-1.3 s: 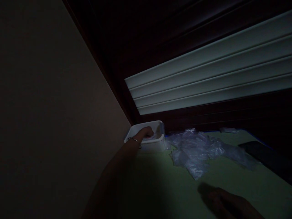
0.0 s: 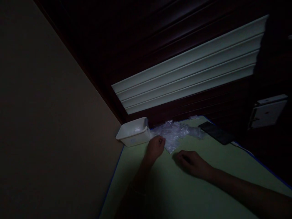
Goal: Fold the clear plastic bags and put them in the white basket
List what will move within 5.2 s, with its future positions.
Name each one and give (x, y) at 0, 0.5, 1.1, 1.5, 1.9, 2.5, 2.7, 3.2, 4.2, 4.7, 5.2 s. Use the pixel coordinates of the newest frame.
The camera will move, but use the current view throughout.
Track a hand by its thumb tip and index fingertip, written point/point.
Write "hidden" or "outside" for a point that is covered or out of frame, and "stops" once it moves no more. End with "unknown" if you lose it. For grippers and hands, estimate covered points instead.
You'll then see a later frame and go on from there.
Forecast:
clear plastic bag: hidden hidden hidden hidden (170, 143) (169, 144) (169, 145) (172, 147) (180, 153) (174, 148) (176, 148)
left hand: (163, 138)/(163, 141) (172, 150)/(170, 144) (170, 149)/(169, 144) (164, 147)/(162, 142) (162, 146)/(164, 145) (163, 142)/(161, 143) (161, 141)/(161, 142) (163, 142)/(166, 146) (168, 145)/(170, 149) (162, 141)/(163, 143) (165, 143)/(168, 145)
right hand: (179, 157)/(177, 161) (179, 156)/(174, 147) (181, 156)/(175, 148) (181, 155)/(176, 148) (181, 155)/(176, 148) (181, 154)/(176, 146) (181, 152)/(176, 143) (182, 146)/(178, 138) (185, 139)/(184, 140) (183, 138)/(180, 136) (184, 140)/(185, 143)

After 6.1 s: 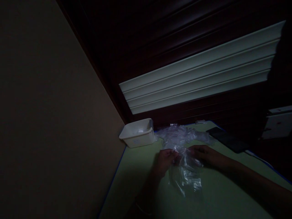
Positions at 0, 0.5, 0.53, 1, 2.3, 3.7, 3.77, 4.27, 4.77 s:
clear plastic bag: (185, 170) (184, 164) (185, 164) (185, 163) (186, 160) (188, 162) (188, 163) (190, 164) (199, 177)
left hand: (178, 151)/(180, 158) (172, 147)/(175, 151) (172, 147)/(175, 151) (174, 148)/(175, 152) (180, 158)/(176, 156) (178, 158)/(175, 155) (179, 158)/(175, 155) (179, 154)/(176, 154) (174, 148)/(178, 153)

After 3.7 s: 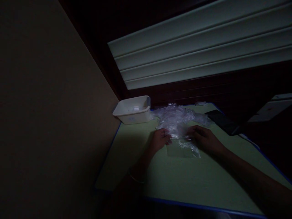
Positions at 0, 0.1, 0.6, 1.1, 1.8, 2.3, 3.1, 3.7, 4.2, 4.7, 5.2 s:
clear plastic bag: (181, 141) (182, 142) (183, 143) (190, 154) (180, 145) (180, 144) (187, 155) (188, 151) (184, 147) (181, 145) (181, 150)
left hand: (173, 136)/(170, 133) (173, 136)/(170, 134) (174, 134)/(171, 133) (171, 129)/(173, 132) (171, 131)/(170, 131) (168, 129)/(167, 130) (175, 136)/(173, 136) (173, 132)/(172, 132) (173, 134)/(171, 132) (171, 134)/(170, 131) (166, 145)/(174, 138)
right hand: (189, 131)/(189, 133) (189, 131)/(189, 133) (192, 131)/(192, 134) (191, 137)/(193, 142) (187, 137)/(185, 132) (190, 135)/(188, 131) unknown

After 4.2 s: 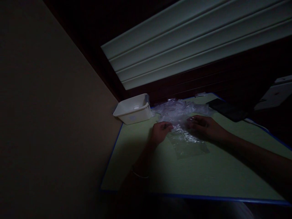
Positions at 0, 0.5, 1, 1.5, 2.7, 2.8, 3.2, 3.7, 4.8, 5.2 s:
clear plastic bag: (188, 139) (184, 137) (184, 142) stops
left hand: (174, 127)/(172, 126) (172, 127)/(172, 125) (169, 139)/(176, 131) (167, 132)/(174, 130) (183, 143)/(183, 136) (181, 142)/(181, 137) (180, 141)/(181, 134) (170, 134)/(167, 136) (167, 133)/(168, 135) (171, 132)/(171, 133)
right hand: (188, 124)/(187, 123) (189, 129)/(190, 128) (198, 142)/(189, 136) (201, 136)/(188, 129) (193, 142)/(186, 141) (193, 142)/(188, 142) (192, 141)/(182, 136) (197, 135)/(198, 138) (191, 130)/(195, 134) (189, 131)/(184, 129)

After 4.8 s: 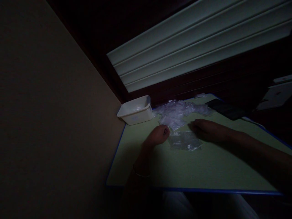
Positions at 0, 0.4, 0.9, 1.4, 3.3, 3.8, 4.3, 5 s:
clear plastic bag: (185, 141) (185, 140) (184, 141) (185, 141) (183, 127) (186, 129) (188, 133) (191, 134)
left hand: (168, 133)/(169, 134) (172, 131)/(172, 132) (177, 134)/(174, 127) (179, 133)/(177, 126) (183, 129)/(182, 130) (184, 130)/(183, 134) unknown
right hand: (191, 129)/(195, 132) (189, 130)/(184, 128) (188, 133)/(184, 130) (186, 134)/(184, 135) (189, 120)/(187, 115) (191, 118)/(189, 112) (188, 121)/(189, 125) (189, 121)/(190, 127)

